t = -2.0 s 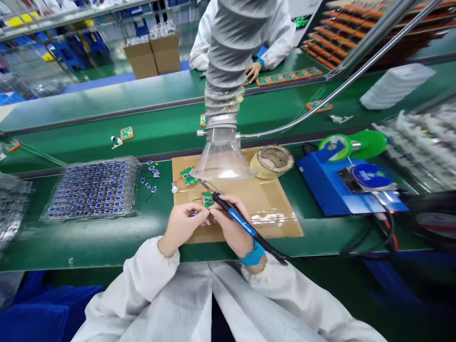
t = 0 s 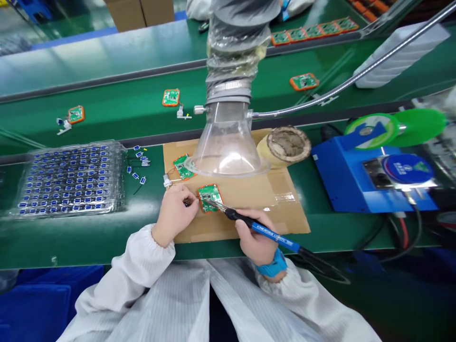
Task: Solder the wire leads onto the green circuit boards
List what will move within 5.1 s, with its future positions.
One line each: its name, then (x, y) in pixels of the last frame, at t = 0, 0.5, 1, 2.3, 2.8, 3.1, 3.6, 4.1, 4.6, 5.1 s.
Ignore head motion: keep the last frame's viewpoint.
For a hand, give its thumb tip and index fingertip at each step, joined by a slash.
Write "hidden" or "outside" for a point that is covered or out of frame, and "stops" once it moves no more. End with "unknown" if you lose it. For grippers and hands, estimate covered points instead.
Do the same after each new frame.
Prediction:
blue soldering iron: (256, 226) (249, 230) (250, 235) (300, 215) (292, 212) (294, 216) (263, 224) (218, 222) (214, 223) (216, 219)
green circuit board with orange rim: (209, 198) (209, 198) (209, 198) (171, 175) (105, 86) stops
green circuit board with orange rim: (171, 97) (171, 97) (171, 97) (171, 97) (171, 97) (124, 117) (194, 210) (198, 200) (200, 200) (197, 198)
left hand: (194, 200)/(195, 206) (195, 200)/(195, 206) (195, 200)/(195, 206) (164, 161)/(156, 166) (138, 120)/(133, 118) (127, 132)/(115, 140) (174, 192)/(175, 200) (143, 193)/(141, 190) (164, 210)/(161, 211) (159, 204)/(154, 211)
right hand: (235, 219)/(235, 213) (229, 220)/(229, 217) (228, 221)/(228, 219) (278, 201)/(285, 193) (270, 202)/(279, 193) (271, 203)/(279, 196) (242, 214)/(245, 204) (208, 220)/(205, 203) (207, 223)/(201, 207) (195, 221)/(202, 201)

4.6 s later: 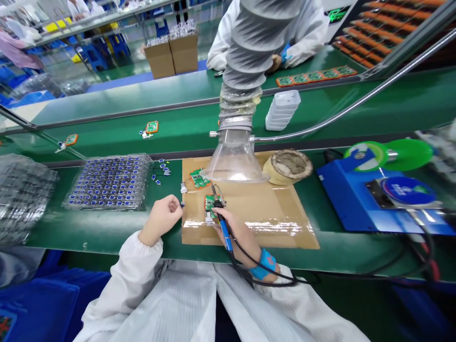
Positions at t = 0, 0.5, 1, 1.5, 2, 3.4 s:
blue soldering iron: (223, 226) (225, 219) (229, 221) (249, 227) (260, 233) (254, 236)
green circuit board with orange rim: (212, 204) (208, 201) (215, 206) (220, 204) (121, 128) (121, 128)
small blue component with wire leads: (181, 204) (179, 204) (193, 208) (196, 207) (200, 206) (202, 205)
left hand: (180, 210)/(178, 210) (178, 202)/(174, 208) (208, 209)/(206, 206) (204, 207)/(204, 212) stops
right hand: (217, 226)/(212, 210) (207, 219)/(214, 203) (219, 219)/(219, 204) (232, 219)/(235, 208) (241, 225)/(241, 221) (236, 227)/(236, 223)

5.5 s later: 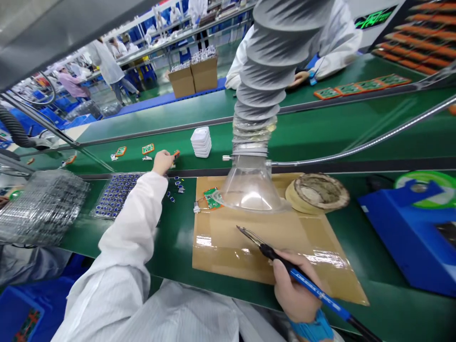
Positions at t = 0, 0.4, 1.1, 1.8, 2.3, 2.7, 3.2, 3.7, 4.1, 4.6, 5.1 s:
blue soldering iron: (296, 274) (295, 272) (232, 262) (256, 259) (258, 257) (279, 267) (272, 272) (269, 276) (268, 278) (273, 278) (343, 247)
green circuit board with orange rim: (180, 161) (210, 227) (221, 242) (228, 235) (228, 233) (232, 236) stops
small blue component with wire leads: hidden (172, 201) (177, 203) (211, 246) (212, 246) (210, 233) (211, 232) (210, 231) (209, 230) (210, 230) (210, 235)
right hand: (274, 260)/(274, 256) (274, 258)/(276, 254) (224, 259)/(221, 239) (235, 249)/(243, 237) (233, 244)/(240, 237) (254, 251)/(257, 244) (250, 259)/(251, 256) (249, 261)/(250, 259) (247, 261)/(249, 259) (252, 261)/(253, 259) (329, 233)/(338, 223)

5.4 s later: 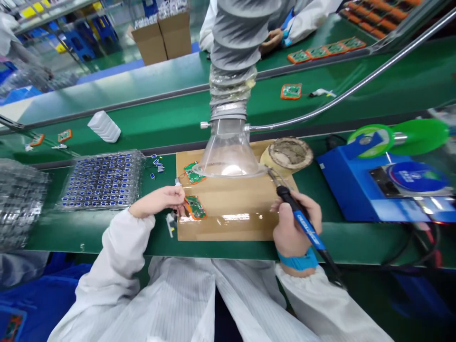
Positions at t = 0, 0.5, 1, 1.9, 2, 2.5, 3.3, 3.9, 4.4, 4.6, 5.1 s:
blue soldering iron: (299, 217) (291, 219) (263, 217) (232, 219) (236, 222) (243, 217) (245, 216) (247, 218) (244, 218) stops
green circuit board with orange rim: (195, 207) (140, 124) stops
green circuit board with orange rim: (195, 172) (194, 174) (213, 194) (210, 195) (211, 195) stops
small blue component with wire leads: hidden hidden (151, 178) (158, 191) (168, 198) (178, 195) (191, 191) stops
left hand: (188, 199)/(181, 201) (185, 171)/(181, 171) (202, 196)/(202, 197) (162, 190)/(161, 183) (171, 195)/(171, 189) (218, 213)/(213, 219) (199, 193)/(198, 197) stops
right hand: (282, 203)/(290, 194) (275, 206)/(280, 199) (245, 207)/(249, 196) (220, 212)/(220, 198) (221, 214)/(222, 200) (216, 212)/(227, 199) (227, 207)/(233, 198) (229, 210)/(229, 206) stops

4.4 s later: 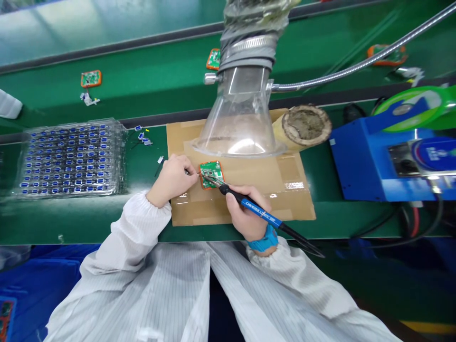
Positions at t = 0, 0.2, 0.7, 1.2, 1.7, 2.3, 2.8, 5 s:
blue soldering iron: (248, 203) (249, 205) (250, 207) (340, 198) (329, 192) (316, 193) (318, 191) hidden
green circuit board with orange rim: (212, 174) (212, 174) (212, 174) (212, 174) (174, 150) (24, 80) stops
green circuit board with orange rim: (214, 60) (214, 60) (214, 60) (214, 60) (214, 60) (214, 60) (171, 36) (209, 180)
left hand: (194, 175)/(193, 180) (194, 175)/(194, 180) (194, 175)/(193, 180) (194, 180)/(194, 182) (157, 135)/(154, 138) (183, 101)/(184, 89) (173, 95)/(170, 96) (220, 193)/(218, 190)
right hand: (228, 194)/(229, 192) (228, 195)/(229, 192) (228, 196)/(230, 192) (314, 177)/(322, 170) (311, 177)/(320, 164) (299, 180)/(305, 170) (305, 180)/(303, 172) unknown

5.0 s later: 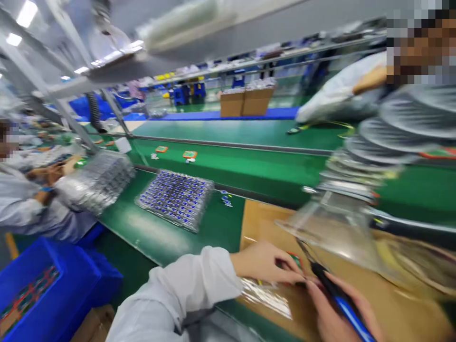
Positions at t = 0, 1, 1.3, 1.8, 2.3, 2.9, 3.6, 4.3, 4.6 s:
blue soldering iron: hidden outside (361, 329) (356, 327) (360, 333) (354, 327) outside outside outside
green circuit board with orange rim: (295, 262) (291, 263) (291, 263) (291, 263) (291, 263) (291, 263) (291, 263) (275, 246) hidden
small blue component with wire leads: (281, 263) (261, 250) (261, 250) (261, 249) (261, 249) (261, 249) (262, 249) hidden hidden
left hand: (306, 286)/(300, 282) (269, 255)/(268, 261) (269, 256)/(267, 260) (270, 256)/(268, 260) (270, 256)/(268, 260) (270, 256)/(268, 260) (269, 256)/(266, 260) (268, 230)/(257, 229) unknown

